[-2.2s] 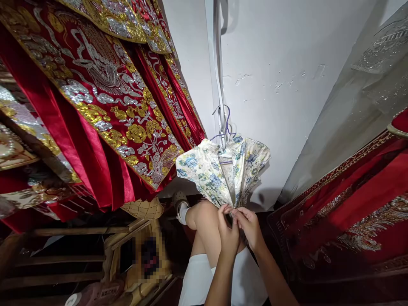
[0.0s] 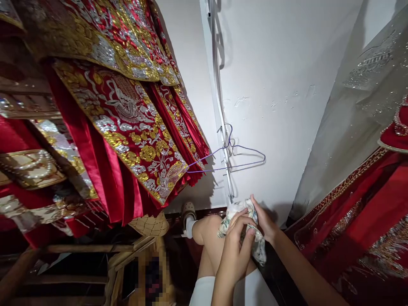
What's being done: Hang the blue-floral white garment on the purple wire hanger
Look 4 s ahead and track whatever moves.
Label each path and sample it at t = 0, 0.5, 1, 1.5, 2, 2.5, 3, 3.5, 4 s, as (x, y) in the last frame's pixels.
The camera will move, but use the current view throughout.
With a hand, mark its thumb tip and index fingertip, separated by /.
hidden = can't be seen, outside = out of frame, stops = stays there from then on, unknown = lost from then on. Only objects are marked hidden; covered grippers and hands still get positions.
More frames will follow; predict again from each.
blue-floral white garment: (245, 228) (248, 232) (233, 208) (232, 202) (237, 206) (232, 202) (223, 202) (232, 202) (232, 209)
purple wire hanger: (228, 153) (228, 153) (228, 153) (228, 153) (228, 153) (228, 153) (228, 153) (228, 153) (240, 162)
left hand: (253, 229)/(257, 231) (221, 205)/(233, 209) (207, 219)/(201, 219) (201, 207)/(197, 206) (194, 202)/(189, 201) (187, 180)/(193, 174) (178, 171)/(182, 168) (190, 167)/(193, 170) (207, 160)/(214, 159)
right hand: (247, 194)/(238, 210) (235, 220)/(233, 219) (238, 171)/(233, 158) (249, 174)/(246, 174) (255, 181)/(250, 181) (252, 182)/(251, 184) (245, 186)/(244, 188) (252, 189)/(249, 187) (249, 200)/(246, 194)

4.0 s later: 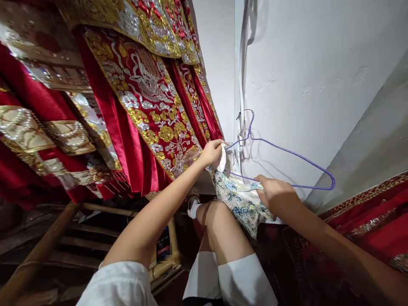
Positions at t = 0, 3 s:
blue-floral white garment: (239, 197) (233, 186)
purple wire hanger: (256, 151) (243, 141)
left hand: (219, 146)/(226, 146) (236, 212)/(235, 205)
right hand: (258, 191)/(255, 184) (245, 215)/(244, 228)

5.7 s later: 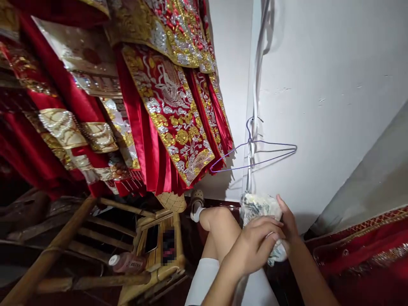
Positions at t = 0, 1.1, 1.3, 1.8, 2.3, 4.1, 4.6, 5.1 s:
blue-floral white garment: (263, 217) (253, 196) (250, 197) (260, 191) (255, 187) (238, 237) (277, 190) (253, 191)
purple wire hanger: (252, 150) (252, 150) (265, 154) (255, 149) (249, 145) (215, 203) (283, 134) (256, 148)
left hand: (281, 238)/(288, 246) (215, 184)/(219, 186) (223, 168)/(228, 168) (220, 160)/(222, 164) (228, 151)/(228, 154) (234, 171)/(236, 177) (212, 171)/(232, 173) (233, 211)/(230, 205)
right hand: (268, 197)/(263, 211) (283, 177)/(282, 180) (272, 184)/(273, 189) (301, 165)/(302, 166) (270, 170)/(265, 169) (277, 180)/(276, 190) (348, 166)/(339, 168) (319, 180)/(315, 193)

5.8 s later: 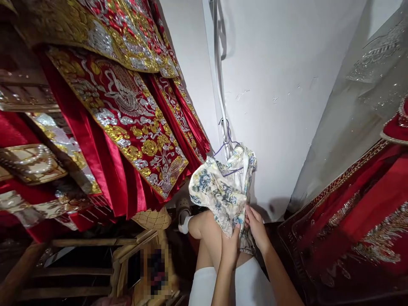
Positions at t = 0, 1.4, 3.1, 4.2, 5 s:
blue-floral white garment: (224, 189) (241, 182) (227, 181) (269, 239) (245, 204)
left hand: (240, 223)/(235, 211) (242, 225)/(241, 224) (181, 175)/(180, 181) (233, 210)/(236, 202) (200, 200)/(203, 200)
right hand: (244, 205)/(241, 213) (234, 220)/(238, 231) (237, 200)/(238, 208) (255, 212)/(255, 212) (257, 169)/(252, 166)

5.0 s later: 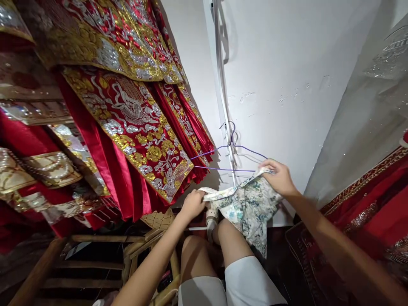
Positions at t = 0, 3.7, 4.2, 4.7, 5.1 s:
blue-floral white garment: (249, 208) hidden (220, 197) (225, 189) (241, 188)
purple wire hanger: (231, 153) hidden (220, 151) stops
right hand: (261, 173)/(257, 170) (252, 236)/(239, 232) (237, 219)/(241, 237) (237, 218)/(241, 236) (228, 226)/(230, 238)

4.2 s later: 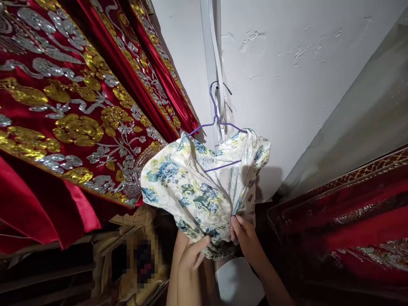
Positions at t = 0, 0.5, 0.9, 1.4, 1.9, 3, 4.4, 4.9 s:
blue-floral white garment: (207, 189) (213, 179) (233, 178) (226, 167) (226, 163) (226, 168) (215, 166) (228, 199)
left hand: (216, 229)/(220, 222) (202, 221)/(194, 216) (226, 226)/(231, 233) (218, 205)/(221, 205) (219, 201)/(221, 196) (227, 214)/(226, 221) (155, 166)/(160, 171) unknown
right hand: (230, 218)/(233, 235) (230, 215)/(233, 234) (219, 226)/(220, 238) (222, 182)/(225, 185) (226, 179)/(227, 182) (226, 208)/(227, 216) (225, 191)/(229, 203) (227, 217)/(229, 229)

